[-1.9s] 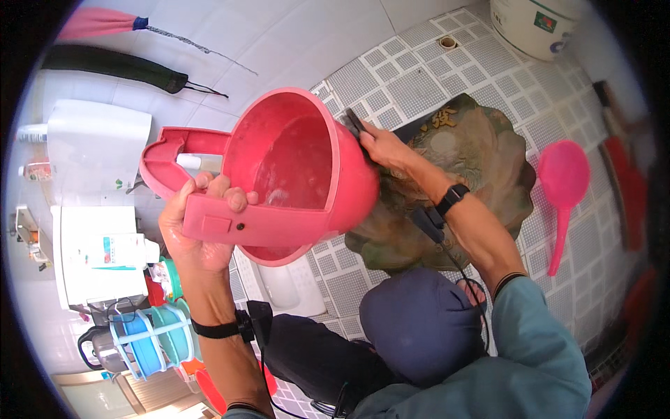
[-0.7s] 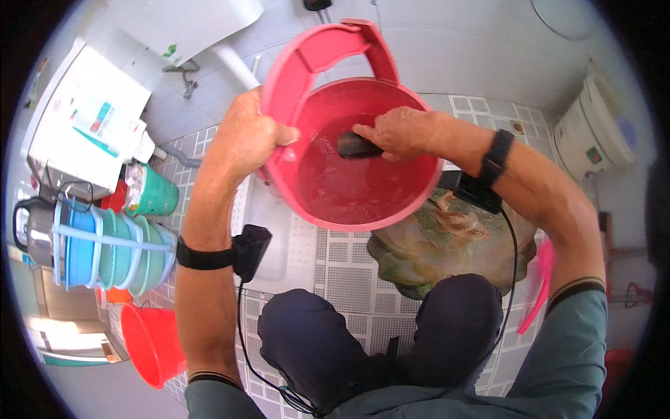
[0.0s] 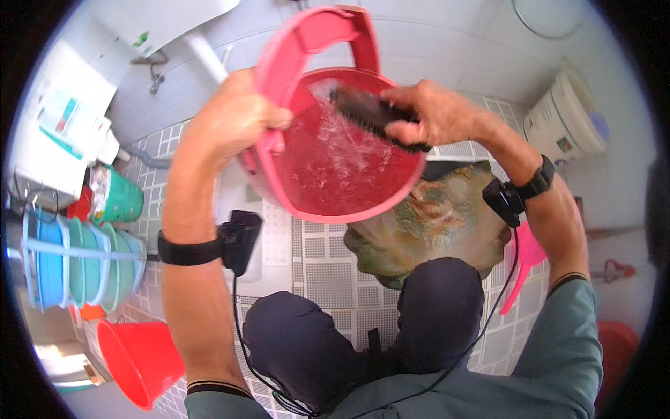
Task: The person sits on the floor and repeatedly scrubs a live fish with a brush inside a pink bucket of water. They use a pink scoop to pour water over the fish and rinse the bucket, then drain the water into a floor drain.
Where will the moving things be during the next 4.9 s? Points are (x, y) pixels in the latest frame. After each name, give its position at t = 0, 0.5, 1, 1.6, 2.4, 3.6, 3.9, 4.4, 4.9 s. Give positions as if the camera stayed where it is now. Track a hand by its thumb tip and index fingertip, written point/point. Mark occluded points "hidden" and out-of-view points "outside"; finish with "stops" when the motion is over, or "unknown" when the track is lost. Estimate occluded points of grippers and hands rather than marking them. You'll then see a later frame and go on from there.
pink plastic bucket with wide handle: (337, 141) (358, 146) (358, 148) (358, 146) (359, 144) (339, 143) (356, 141) (367, 144) (362, 147)
dark scrub brush: (375, 115) (408, 163) (399, 139) (396, 148) (383, 172) (355, 157) (436, 90) (390, 164) (386, 157)
left hand: (283, 112)/(286, 103) (277, 105)/(266, 89) (273, 110)/(262, 97) (272, 112)/(260, 97) (269, 116)/(262, 100) (296, 110)/(299, 98) (284, 111)/(283, 97) (280, 111)/(273, 96) (278, 113)/(263, 95)
right hand: (394, 126)/(381, 102) (403, 173)/(420, 148) (405, 147)/(407, 126) (401, 154)/(401, 138) (389, 168)/(385, 165) (377, 162)/(353, 143) (439, 100)/(432, 81) (394, 165)/(391, 160) (390, 153)/(384, 155)

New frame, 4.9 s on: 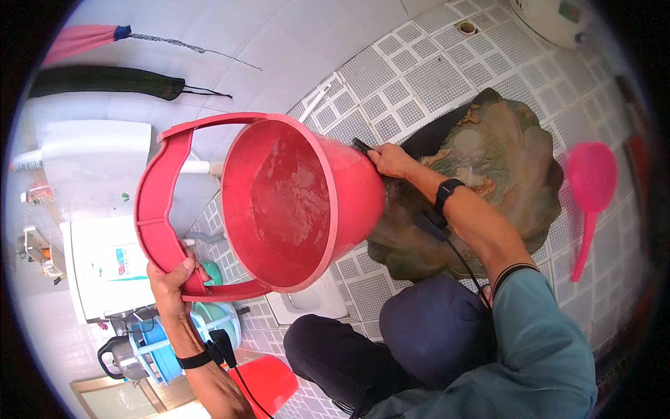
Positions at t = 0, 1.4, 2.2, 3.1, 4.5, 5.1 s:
pink plastic bucket with wide handle: (291, 199) (287, 193) (279, 230) (292, 201) (281, 231) (280, 230)
dark scrub brush: (365, 151) (396, 201) (398, 192) (315, 231) (302, 178) (290, 157)
left hand: (190, 253)/(181, 239) (158, 141)/(144, 165) (157, 216)/(150, 228) (156, 240)/(165, 234) (148, 254)/(155, 251) (143, 259)/(151, 253)
right hand: (364, 146)/(364, 148) (404, 206)/(402, 190) (406, 198)/(404, 185) (320, 225)/(318, 225) (305, 182)/(298, 150) (295, 152)/(284, 143)

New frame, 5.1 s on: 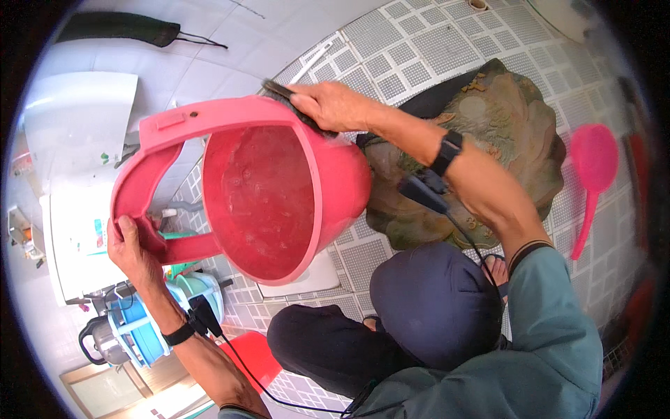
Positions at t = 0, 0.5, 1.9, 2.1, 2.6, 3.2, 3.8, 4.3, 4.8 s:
pink plastic bucket with wide handle: (274, 189) (270, 198) (283, 168) (281, 167) (282, 162) (287, 153) (264, 192) (229, 231) (229, 231)
dark scrub brush: (295, 105) (273, 107) (308, 135) (326, 212) (332, 202) (317, 155) (309, 251) (243, 277) (250, 264)
left hand: (120, 212)/(130, 208) (115, 229)/(123, 222) (135, 189)/(136, 189) (129, 188)/(131, 183) (130, 191)/(140, 187) (157, 244)/(136, 239) (205, 253)/(207, 221) (212, 273)/(222, 230) (187, 264)/(197, 229)
right hand: (302, 99)/(289, 91) (272, 97)/(272, 106) (343, 140)/(290, 134) (366, 219)/(306, 208) (368, 215)/(314, 194) (327, 162)/(311, 157) (342, 258)/(293, 254) (254, 273)/(232, 270) (250, 262)/(241, 251)

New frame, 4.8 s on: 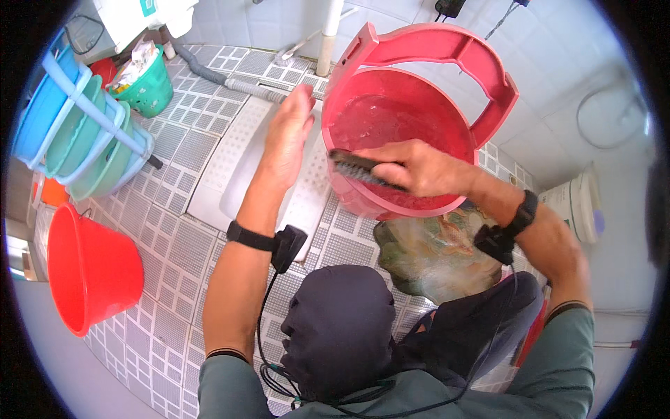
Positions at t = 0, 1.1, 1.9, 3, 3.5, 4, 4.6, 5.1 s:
pink plastic bucket with wide handle: (401, 134) (408, 134) (405, 129) (409, 132) (411, 126) (414, 127) (401, 126) (406, 126)
dark scrub brush: (364, 170) (334, 175) (387, 85) (428, 94) (349, 98) (391, 94) (445, 166) (375, 92)
left hand: (299, 91)/(310, 85) (363, 64)/(353, 63) (353, 68)/(341, 71) (363, 70)/(346, 71) (360, 72)/(340, 72) (363, 76)/(344, 72) stops
right hand: (383, 170)/(368, 153) (333, 152)/(330, 165) (364, 66)/(360, 71) (433, 95)/(427, 89) (345, 78)/(341, 93) (395, 95)/(386, 89) (457, 161)/(454, 153) (395, 80)/(373, 70)

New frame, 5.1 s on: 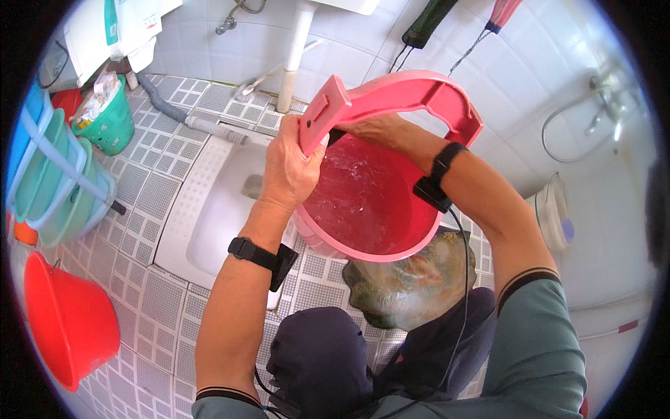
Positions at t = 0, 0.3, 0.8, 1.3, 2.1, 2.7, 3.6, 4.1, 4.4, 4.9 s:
dark scrub brush: (337, 134) (384, 122) (390, 115) (301, 137) (416, 133) (358, 123) (384, 186) (367, 244) (324, 151) (395, 221)
left hand: (325, 131)/(308, 122) (320, 130)/(305, 120) (315, 133)/(303, 122) (302, 137)/(297, 125) (306, 132)/(303, 115) (321, 131)/(304, 118) (312, 125)/(300, 114) (311, 123)/(304, 121) (317, 124)/(305, 120) (319, 126)/(302, 117)
right hand: (357, 119)/(335, 110) (384, 131)/(388, 101) (378, 131)/(382, 128) (309, 152)/(296, 134) (401, 159)/(405, 150) (359, 120)/(358, 119) (393, 194)/(394, 187) (349, 243)/(357, 248) (296, 123)/(297, 143) (399, 217)/(397, 214)

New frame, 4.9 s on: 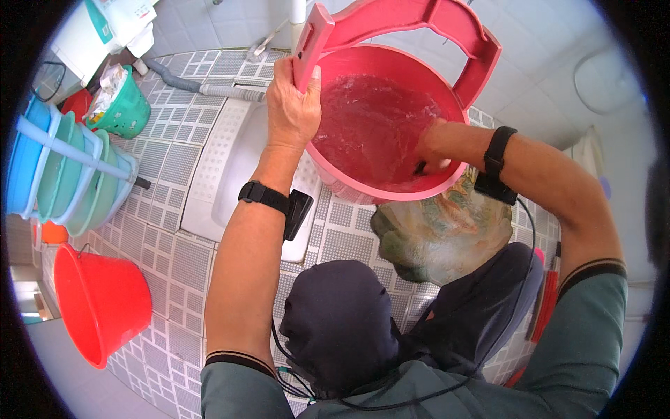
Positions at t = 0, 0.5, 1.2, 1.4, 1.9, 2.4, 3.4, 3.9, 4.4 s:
pink plastic bucket with wide handle: (385, 120) (380, 119) (374, 122) (366, 120) (364, 120) (377, 116) (378, 115) (369, 117) (359, 124)
dark scrub brush: (422, 166) (423, 158) (364, 84) (401, 99) (365, 170) (396, 70) (354, 141) (368, 92) (425, 184)
left hand: (320, 66)/(303, 60) (314, 65)/(302, 61) (327, 70)/(309, 61) (325, 72)/(308, 61) (326, 73)/(309, 60) (327, 72)/(311, 62) (326, 74)/(309, 63) (324, 75)/(305, 63) (333, 73)/(313, 58)
right hand: (426, 160)/(424, 158) (434, 162)/(435, 155) (369, 79)/(353, 77) (408, 98)/(399, 89) (359, 188)/(365, 189) (368, 60)/(369, 60) (360, 150)/(345, 143) (384, 103)/(384, 97) (415, 184)/(418, 182)

